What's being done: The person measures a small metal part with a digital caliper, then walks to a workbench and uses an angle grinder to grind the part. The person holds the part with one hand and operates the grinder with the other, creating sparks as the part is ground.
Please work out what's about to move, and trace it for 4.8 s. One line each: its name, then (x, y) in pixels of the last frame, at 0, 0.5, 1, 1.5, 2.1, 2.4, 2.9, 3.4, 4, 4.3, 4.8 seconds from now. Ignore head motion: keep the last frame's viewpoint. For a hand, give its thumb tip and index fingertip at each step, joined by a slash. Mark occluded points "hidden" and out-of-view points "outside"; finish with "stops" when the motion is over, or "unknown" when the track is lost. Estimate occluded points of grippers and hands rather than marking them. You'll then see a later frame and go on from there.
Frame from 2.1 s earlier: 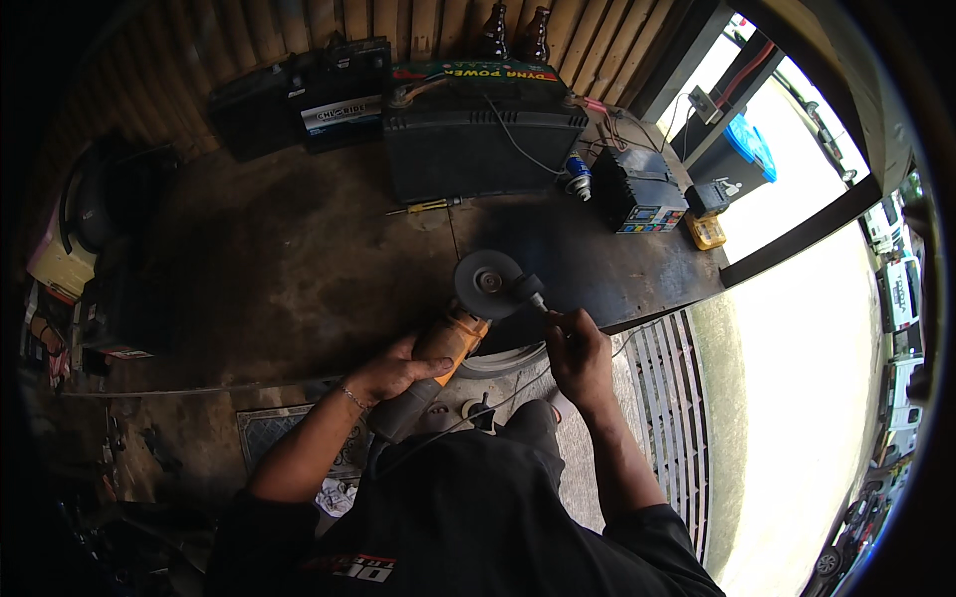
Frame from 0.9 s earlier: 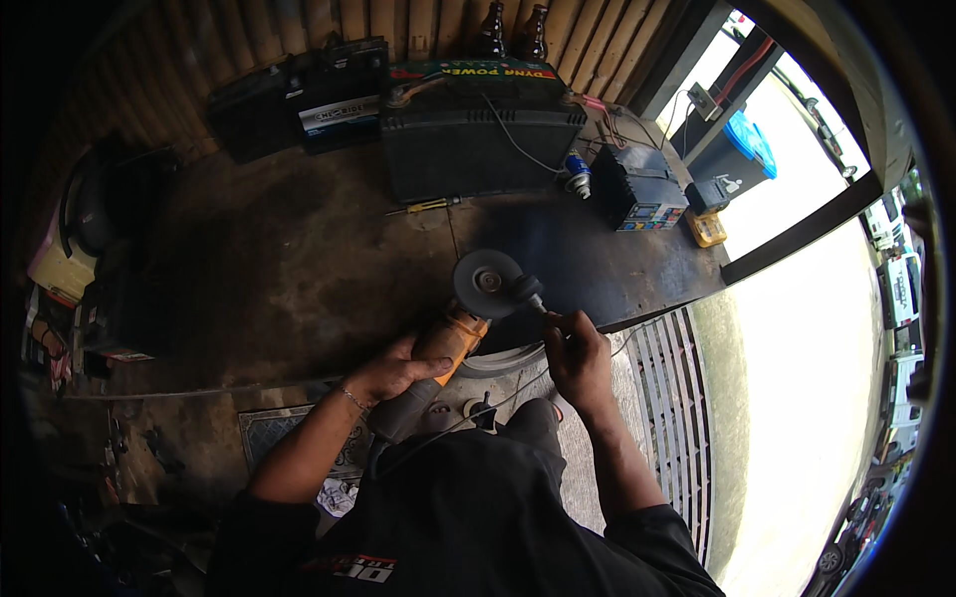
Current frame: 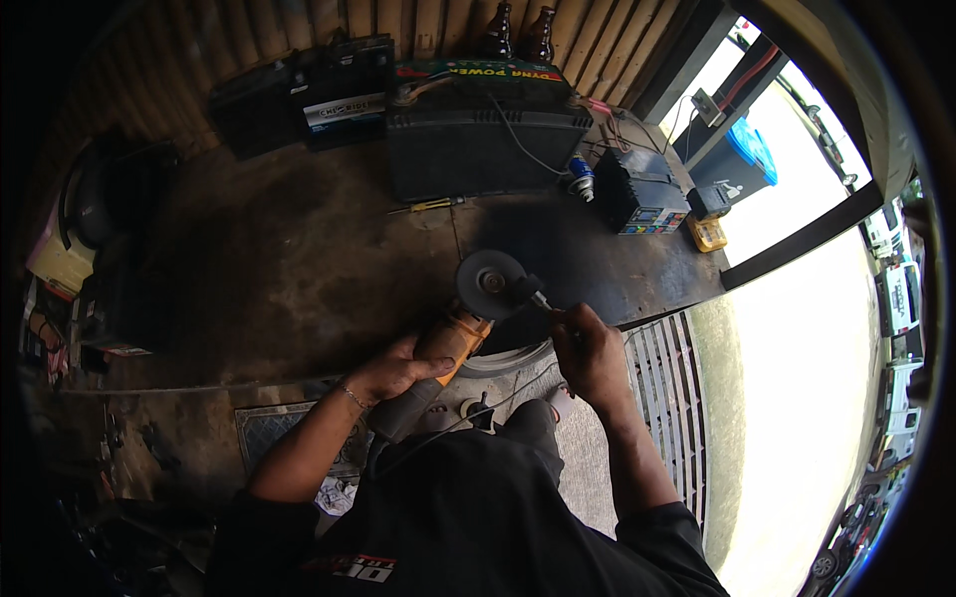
black round bushing on a metal bolt: (535, 294) (536, 295) (536, 295) (536, 293) (533, 293) (532, 292) (589, 327) (583, 361) (583, 368) (568, 335) (594, 312)
right hand: (559, 331)/(558, 319) (562, 327)/(562, 320) (563, 325)/(563, 320) (564, 325)/(565, 320) (558, 330)/(558, 322) (555, 327)/(557, 319) (595, 359)/(600, 351) (594, 389)/(596, 370) (589, 394)/(598, 371) (593, 373)/(588, 342) (623, 346)/(622, 321)

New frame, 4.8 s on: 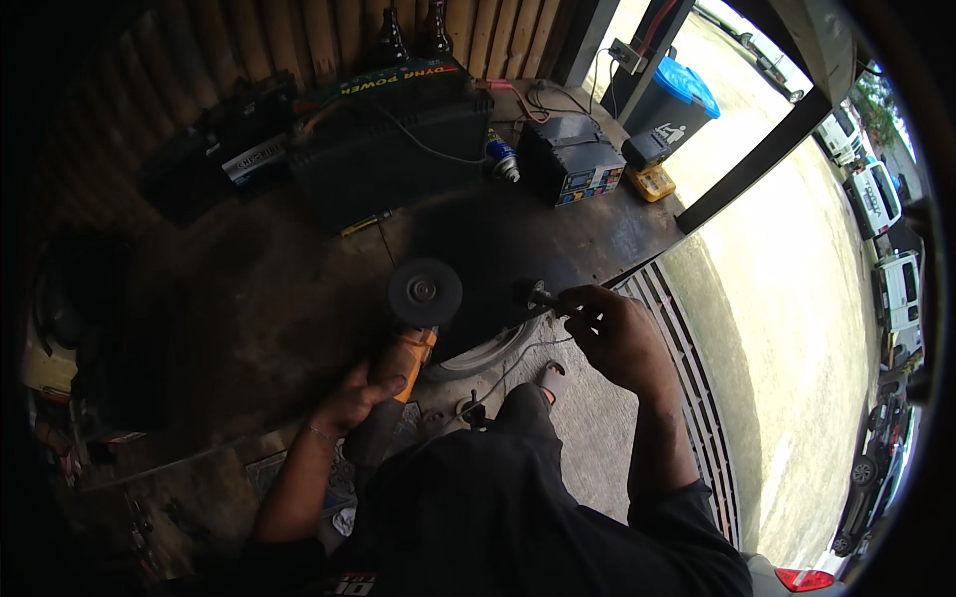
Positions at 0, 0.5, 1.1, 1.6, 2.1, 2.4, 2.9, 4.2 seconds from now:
black round bushing on a metal bolt: (536, 297) (471, 284) (476, 284) (474, 285) (473, 286) (470, 288) (467, 288) (461, 287)
right hand: (574, 324)/(568, 299) (513, 319)/(506, 297) (502, 322)/(494, 299) (499, 325)/(494, 305) (496, 327)/(494, 309) (495, 328)/(492, 311) (494, 330)/(490, 314) (505, 316)/(489, 297)

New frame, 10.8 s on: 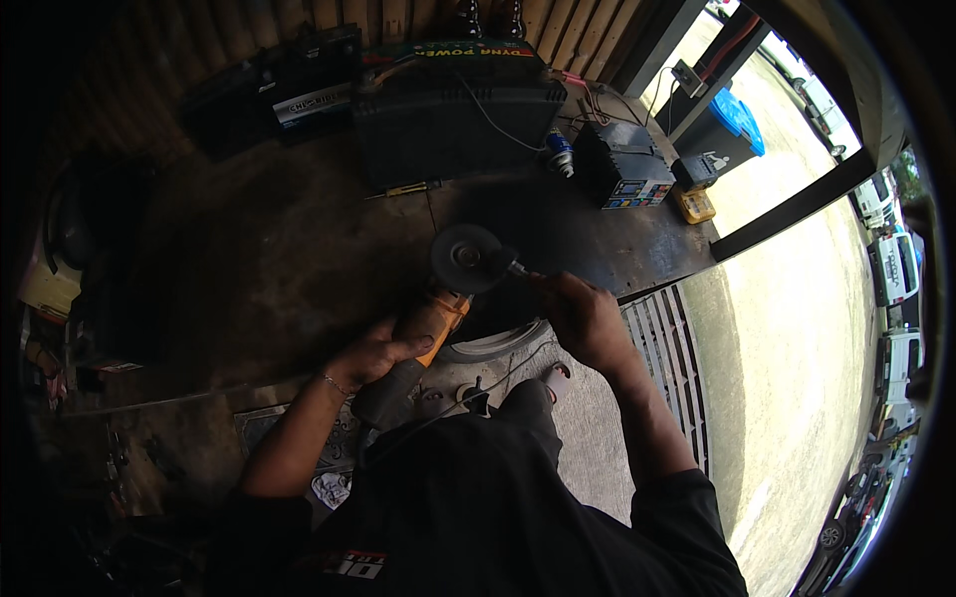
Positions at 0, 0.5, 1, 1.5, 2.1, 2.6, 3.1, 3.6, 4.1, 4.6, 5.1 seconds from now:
right hand: (549, 300)/(539, 282) (551, 298)/(540, 280) (548, 298)/(536, 281) (541, 302)/(535, 288) (535, 304)/(534, 295) (532, 307)/(533, 296) (532, 309)/(533, 297) (543, 302)/(537, 289) (546, 301)/(537, 282) (549, 299)/(539, 281) (554, 299)/(541, 279)

